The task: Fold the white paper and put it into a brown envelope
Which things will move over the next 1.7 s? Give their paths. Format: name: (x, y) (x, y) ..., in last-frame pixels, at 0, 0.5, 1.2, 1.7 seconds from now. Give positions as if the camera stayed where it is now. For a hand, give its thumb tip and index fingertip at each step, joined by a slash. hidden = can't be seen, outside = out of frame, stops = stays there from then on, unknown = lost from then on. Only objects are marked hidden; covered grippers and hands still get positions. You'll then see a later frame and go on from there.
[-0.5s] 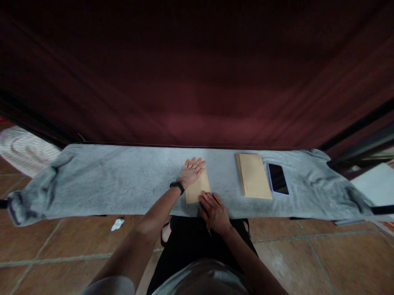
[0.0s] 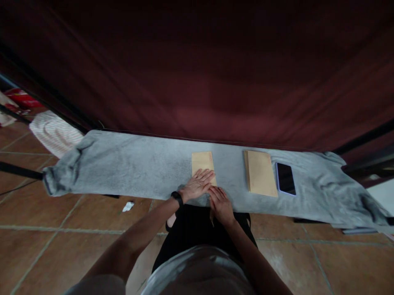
brown paper envelope: (204, 170) (204, 170) (213, 164) (265, 171)
left hand: (210, 185)/(214, 176) (206, 212)/(209, 193) (207, 203)/(206, 188) (208, 206)/(213, 193)
right hand: (211, 199)/(207, 190) (215, 202)/(212, 192) (229, 178)/(226, 177) (279, 184)/(274, 182)

